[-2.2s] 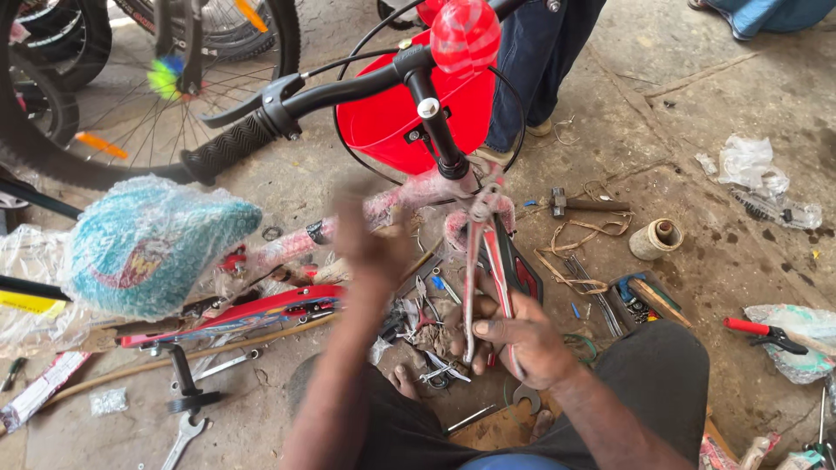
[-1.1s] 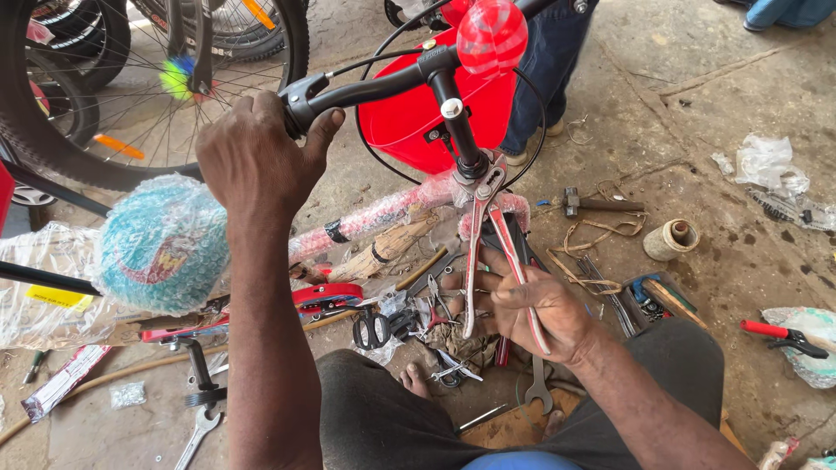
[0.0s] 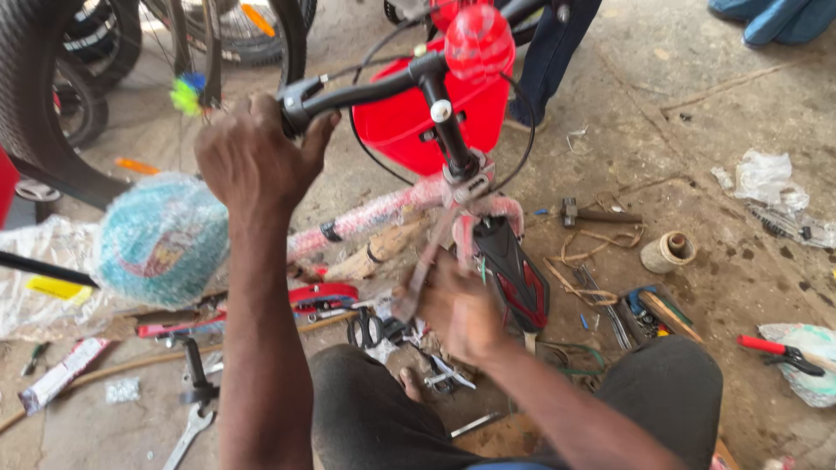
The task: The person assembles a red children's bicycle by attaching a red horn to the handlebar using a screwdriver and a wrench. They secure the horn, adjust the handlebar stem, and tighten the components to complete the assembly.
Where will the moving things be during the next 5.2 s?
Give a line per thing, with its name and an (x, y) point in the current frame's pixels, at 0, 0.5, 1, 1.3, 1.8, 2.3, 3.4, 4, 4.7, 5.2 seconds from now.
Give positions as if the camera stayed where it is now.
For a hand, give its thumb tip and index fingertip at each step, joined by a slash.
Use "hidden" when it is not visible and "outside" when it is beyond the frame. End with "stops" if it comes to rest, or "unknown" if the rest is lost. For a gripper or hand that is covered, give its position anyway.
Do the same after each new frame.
red children's bicycle: (392, 206) (390, 209) (387, 200) (391, 202) (405, 195) (387, 209) (391, 220) (390, 214) (388, 214) (382, 223)
red-handled slip-joint pliers: (441, 242) (478, 238) (478, 245) (522, 294) (535, 428) (475, 402) (475, 402) (475, 402) (475, 402) hidden
large flat double-ended wrench: (530, 382) (530, 382) (530, 382) (530, 382) (530, 382) (520, 325) (549, 265) (560, 212) (445, 273) (475, 279)
left hand: (336, 115)/(276, 132) (338, 117)/(281, 133) (334, 112)/(278, 136) (333, 110)/(274, 127) (324, 85)/(281, 65) (313, 133)/(272, 143) (335, 136)/(280, 141) (344, 125)/(289, 140) (339, 127)/(282, 141) (343, 140)/(286, 152)
right hand: (448, 270)/(417, 249) (497, 284)/(453, 264) (479, 269)/(440, 246) (517, 357)/(489, 341) (505, 434)/(504, 429) (504, 364)/(512, 363) (536, 225)/(515, 243) (550, 194)/(534, 209) (452, 249)/(447, 242) (490, 255)/(487, 253)

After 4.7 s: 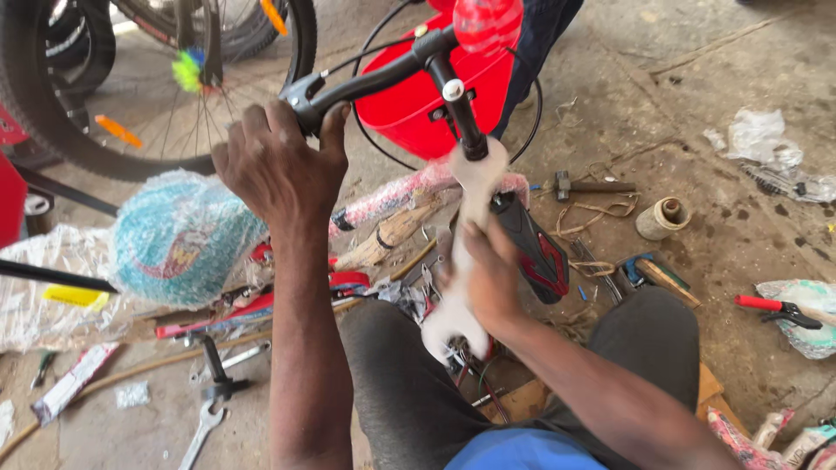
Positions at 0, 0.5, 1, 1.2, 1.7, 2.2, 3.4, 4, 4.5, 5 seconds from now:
red children's bicycle: (398, 196) (394, 205) (390, 200) (399, 196) (425, 202) (387, 211) (378, 206) stops
large flat double-ended wrench: (468, 248) (507, 252) (491, 240) (538, 218) (597, 168) (602, 172) (555, 220) (547, 224) (548, 240) (521, 266)
left hand: (345, 109)/(288, 127) (350, 122)/(293, 137) (351, 126)/(293, 124) (348, 127)/(294, 118) (442, 130)/(431, 109) (460, 127)/(454, 124) (478, 129)/(461, 127) (479, 126)/(464, 123) (479, 132)/(467, 126) (476, 132)/(471, 127)
right hand: (463, 229)/(457, 222) (501, 232)/(497, 231) (494, 220)/(490, 226) (518, 202)/(508, 213) (543, 173)/(540, 191) (543, 183)/(528, 167) (532, 214)/(525, 222) (532, 206)/(528, 228) (523, 217)/(512, 218) (500, 232)/(490, 219)

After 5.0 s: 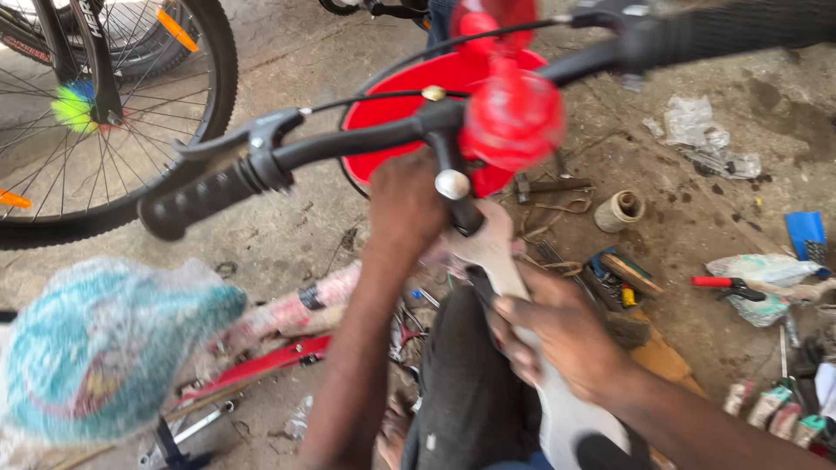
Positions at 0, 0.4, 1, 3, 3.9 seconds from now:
red children's bicycle: (353, 282) (403, 272) (431, 266) (447, 242) (419, 209)
large flat double-ended wrench: (529, 339) (633, 329) hidden (557, 366) (557, 366)
left hand: (451, 179)/(445, 173) (385, 208)/(383, 191) outside (216, 294)/(152, 283) (265, 287)/(203, 266)
right hand: (501, 306)/(483, 282) (612, 303)/(596, 282) (551, 296)/(556, 282) outside outside

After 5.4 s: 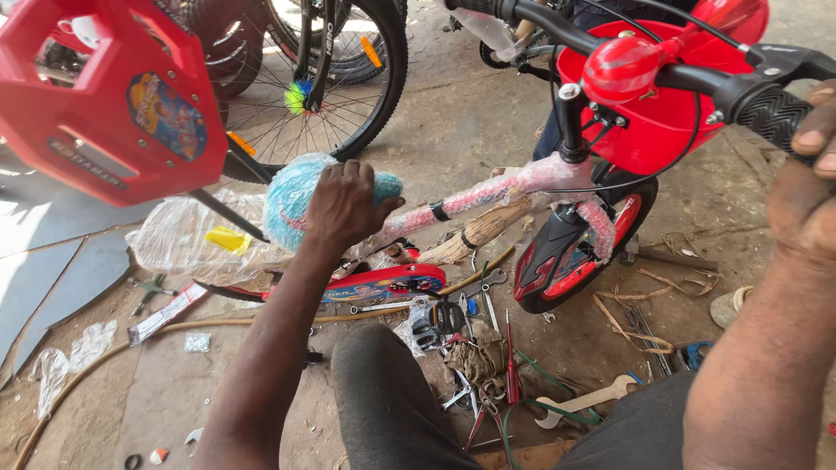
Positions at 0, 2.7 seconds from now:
red children's bicycle: (477, 196) (513, 186)
left hand: (401, 204)/(360, 182) outside
right hand: outside/(824, 180) (714, 399)/(694, 347)

